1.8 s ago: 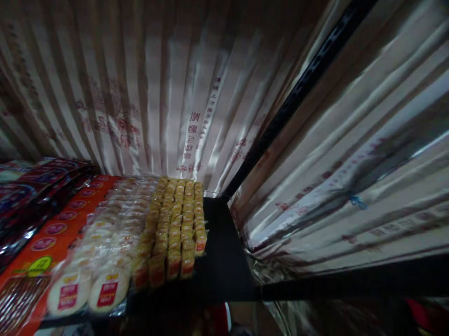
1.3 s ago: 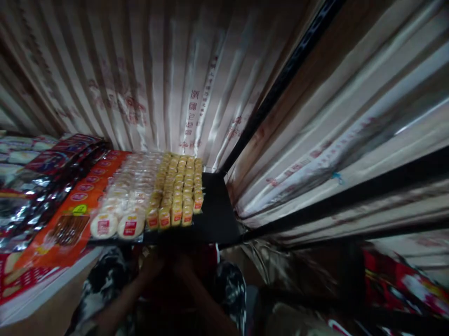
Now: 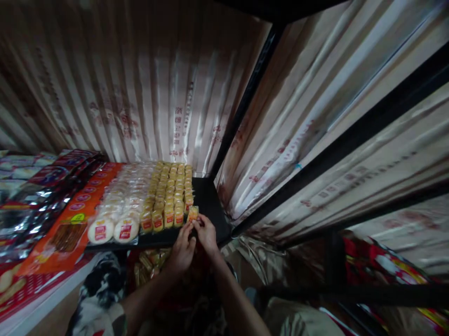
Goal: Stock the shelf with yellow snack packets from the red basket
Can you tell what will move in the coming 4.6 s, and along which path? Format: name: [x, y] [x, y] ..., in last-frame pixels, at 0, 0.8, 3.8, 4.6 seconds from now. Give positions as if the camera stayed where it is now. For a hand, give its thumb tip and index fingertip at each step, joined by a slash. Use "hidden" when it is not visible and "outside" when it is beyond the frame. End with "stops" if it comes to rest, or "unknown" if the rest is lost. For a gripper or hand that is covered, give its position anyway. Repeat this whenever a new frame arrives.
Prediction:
yellow snack packet with red label: hidden hidden [170, 278] [180, 279]
left hand: [192, 236]/[194, 224] [184, 231]/[187, 221] [160, 282]/[164, 270] [176, 286]/[178, 281]
right hand: [194, 221]/[194, 216] [192, 215]/[193, 208] [181, 269]/[176, 266] [186, 283]/[188, 266]

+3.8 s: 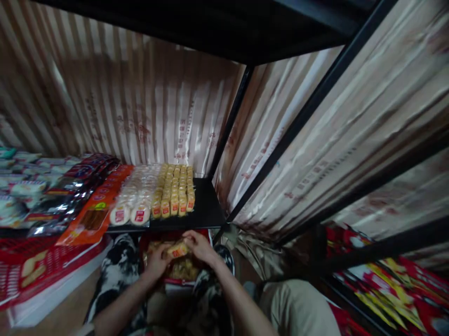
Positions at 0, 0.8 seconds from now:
yellow snack packet with red label: [177, 250] [187, 243]
left hand: [170, 254]/[172, 247] [184, 250]/[185, 247]
right hand: [186, 242]/[183, 240] [192, 241]/[192, 236]

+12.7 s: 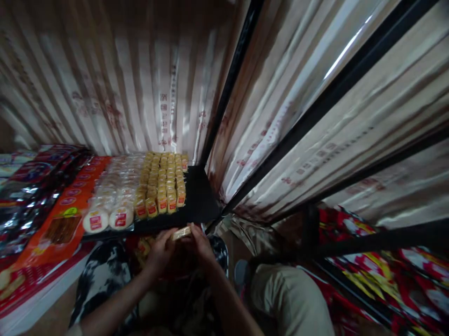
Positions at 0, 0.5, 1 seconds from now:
yellow snack packet with red label: [182, 233] [187, 213] [196, 194]
left hand: [173, 240]/[178, 232] [179, 220]/[179, 209] [189, 190]/[199, 185]
right hand: [191, 225]/[185, 225] [195, 212]/[194, 202] [198, 196]/[198, 192]

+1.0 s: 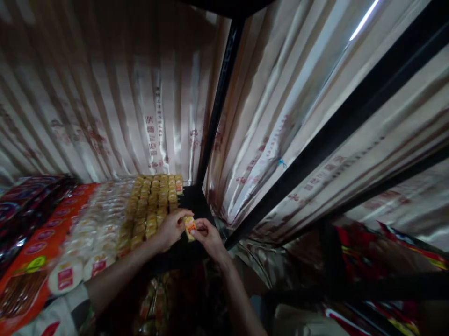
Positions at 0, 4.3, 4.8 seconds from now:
yellow snack packet with red label: [189, 228] [183, 191] [183, 191]

